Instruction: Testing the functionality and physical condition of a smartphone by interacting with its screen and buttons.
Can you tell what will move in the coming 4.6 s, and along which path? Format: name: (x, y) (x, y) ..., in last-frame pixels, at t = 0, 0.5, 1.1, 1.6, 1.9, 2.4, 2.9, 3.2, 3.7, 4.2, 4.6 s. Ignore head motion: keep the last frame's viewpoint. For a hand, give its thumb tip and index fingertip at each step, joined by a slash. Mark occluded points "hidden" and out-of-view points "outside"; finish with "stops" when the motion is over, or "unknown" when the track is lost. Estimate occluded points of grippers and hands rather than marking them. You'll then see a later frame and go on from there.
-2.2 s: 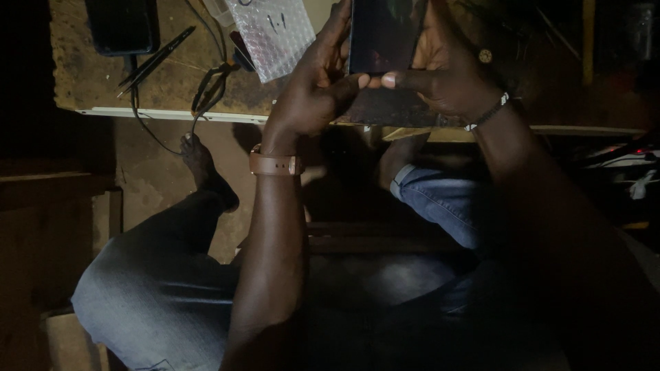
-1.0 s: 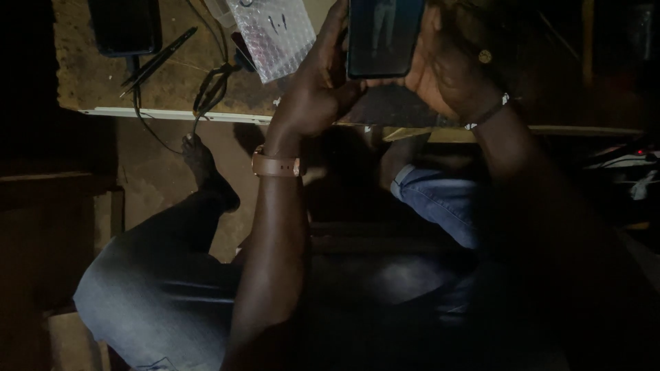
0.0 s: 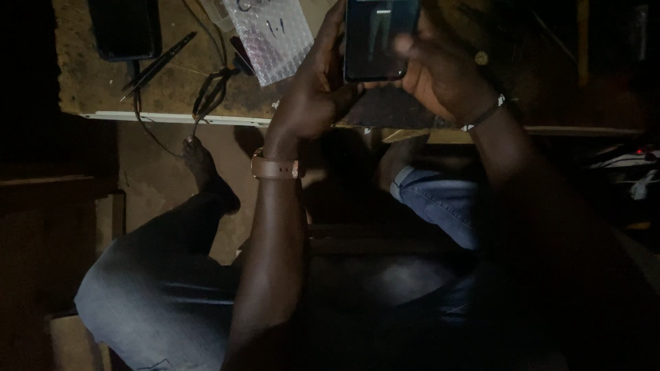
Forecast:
dark-framed smartphone with photo wallpaper: (381, 33) (384, 35) (382, 39) (381, 38) (382, 36) (384, 36) (390, 33) (373, 37) (360, 39) stops
left hand: (369, 87)/outside (377, 85)/(349, 3) (378, 90)/(342, 7) (384, 91)/(349, 1) (382, 89)/outside (380, 87)/(344, 1) (379, 88)/(352, 2) (335, 23)/outside (344, 22)/outside (334, 17)/outside (327, 17)/outside
right hand: (396, 42)/outside (391, 16)/(379, 10) (426, 11)/(430, 49) (425, 10)/(408, 21) (431, 11)/outside (431, 9)/outside (440, 31)/outside (415, 43)/(401, 47) (398, 42)/(359, 44) (398, 43)/(357, 38) (399, 43)/(356, 32)

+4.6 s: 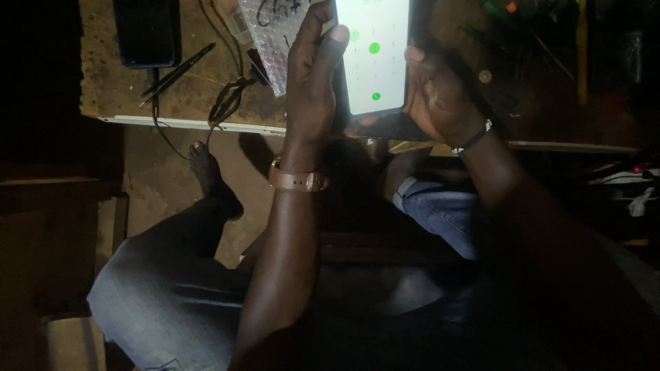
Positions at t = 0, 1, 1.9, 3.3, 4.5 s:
left hand: (344, 31)/(351, 9) (297, 38)/(350, 14) (296, 38)/(349, 11) (307, 43)/(349, 16) (298, 38)/(345, 6)
right hand: (408, 57)/(366, 46) (411, 49)/(374, 37) (408, 49)/(376, 43) (406, 51)/(378, 42) (410, 43)/(371, 26)

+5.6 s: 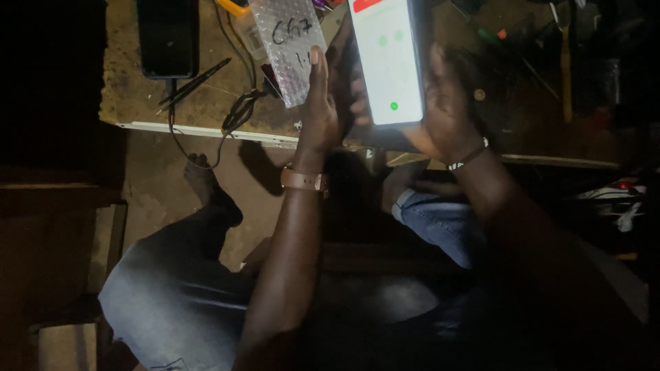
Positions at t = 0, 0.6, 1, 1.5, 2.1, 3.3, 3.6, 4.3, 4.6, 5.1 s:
dark-framed smartphone with photo wallpaper: (388, 60) (392, 65) (393, 65) (393, 65) (391, 67) (396, 68) stops
left hand: (311, 55)/(361, 75) (312, 62)/(335, 34) (311, 58)/(359, 30) (324, 93)/(316, 51) (311, 52)/(362, 22) (316, 55)/(365, 25) (313, 54)/(363, 21) (313, 56)/(362, 22) (314, 59)/(366, 26) (315, 59)/(364, 30)
right hand: (436, 53)/(372, 62) (429, 60)/(367, 52) (428, 60)/(366, 53) (427, 58)/(366, 61) (431, 56)/(363, 65) (448, 57)/(416, 42) (448, 57)/(404, 45) (427, 76)/(419, 81) (386, 79)/(385, 53) (424, 57)/(415, 49)

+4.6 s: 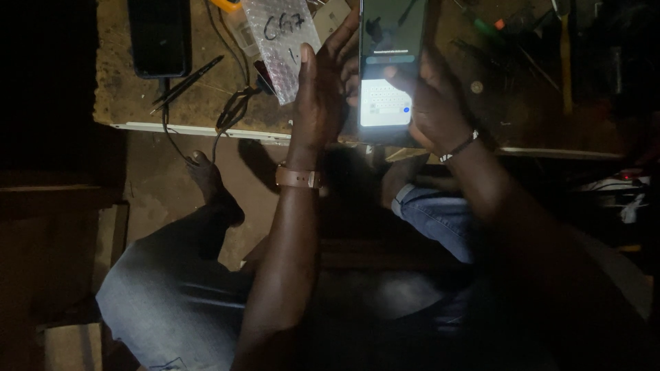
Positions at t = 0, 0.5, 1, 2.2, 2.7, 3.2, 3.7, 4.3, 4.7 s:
dark-framed smartphone with photo wallpaper: (390, 64) (392, 63) (391, 64) (390, 65) (390, 64) (382, 68) (375, 69) stops
left hand: (306, 53)/(360, 16) (306, 53)/(358, 20) (306, 52)/(357, 16) (304, 54)/(354, 23) (304, 56)/(355, 22) (352, 63)/(350, 26) (382, 69)/(342, 21) (339, 59)/(349, 24) (353, 51)/(348, 24)
right hand: (381, 71)/(380, 43) (421, 47)/(411, 39) (424, 44)/(416, 15) (424, 48)/(406, 33) (426, 46)/(416, 20) (417, 63)/(407, 56) (405, 71)/(396, 60) (405, 61)/(409, 69) (402, 59)/(410, 75)

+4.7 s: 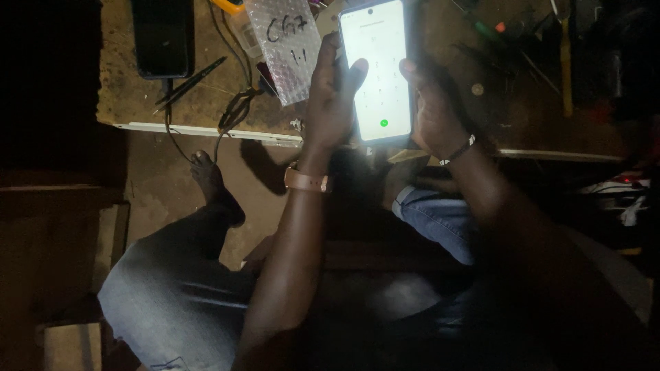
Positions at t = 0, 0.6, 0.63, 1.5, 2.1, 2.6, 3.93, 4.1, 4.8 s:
dark-framed smartphone with photo wallpaper: (377, 72) (372, 74) (373, 74) (375, 75) (376, 75) (377, 73) (386, 68) (384, 61) (368, 53)
left hand: (356, 54)/(351, 28) (363, 51)/(341, 30) (357, 55)/(344, 29) (393, 74)/(352, 27) (385, 92)/(344, 24) (370, 101)/(340, 18) (324, 56)/(345, 40) (315, 62)/(327, 45) (305, 54)/(332, 24)
right hand: (404, 63)/(412, 79) (411, 55)/(402, 65) (411, 55)/(409, 72) (409, 61)/(398, 39) (418, 75)/(412, 52) (418, 60)/(410, 50) (433, 53)/(428, 54) (432, 53)/(381, 31) (374, 124)/(381, 36)

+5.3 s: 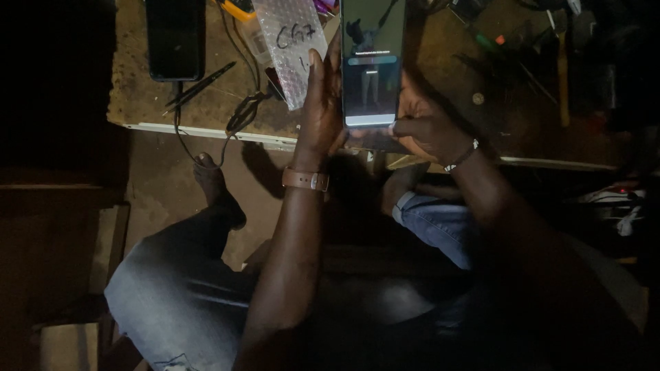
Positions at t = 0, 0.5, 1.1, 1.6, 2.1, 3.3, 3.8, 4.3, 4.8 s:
right hand: (382, 128)/(374, 55) (396, 113)/(402, 122) (386, 128)/(372, 60) (392, 127)/(368, 56) (435, 75)/(373, 54) (431, 69)/(368, 58) (430, 69)/(366, 61) (432, 67)/(365, 62) (426, 68)/(364, 62)

